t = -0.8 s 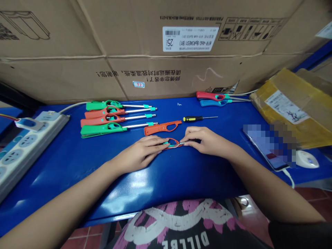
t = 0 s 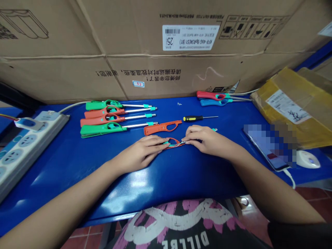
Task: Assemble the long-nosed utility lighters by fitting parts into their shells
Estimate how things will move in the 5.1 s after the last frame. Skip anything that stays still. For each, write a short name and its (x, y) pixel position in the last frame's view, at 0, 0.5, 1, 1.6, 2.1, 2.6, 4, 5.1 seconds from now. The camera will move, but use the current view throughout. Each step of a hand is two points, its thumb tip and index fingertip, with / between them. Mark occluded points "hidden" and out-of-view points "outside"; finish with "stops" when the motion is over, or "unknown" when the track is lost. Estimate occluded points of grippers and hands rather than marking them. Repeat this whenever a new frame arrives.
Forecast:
left hand: (159, 152)/(174, 147) (162, 153)/(171, 146) (180, 145)/(180, 142) (181, 144)/(181, 144) (182, 146)/(184, 145) (180, 145)/(183, 145) (154, 144)/(155, 141) (148, 157)/(158, 153)
right hand: (186, 141)/(181, 143) (184, 142)/(178, 144) (184, 141)/(178, 143) (184, 142)/(181, 143) (185, 143)/(184, 145) (184, 143)/(182, 145) (179, 141)/(182, 144) (186, 141)/(188, 144)

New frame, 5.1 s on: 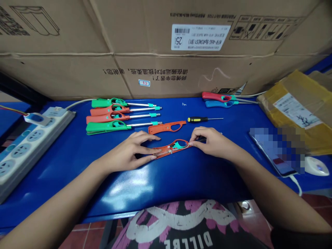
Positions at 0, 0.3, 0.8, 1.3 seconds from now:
left hand: (152, 157)/(162, 153) (153, 150)/(163, 145) (153, 151)/(159, 148) (160, 155)/(167, 144)

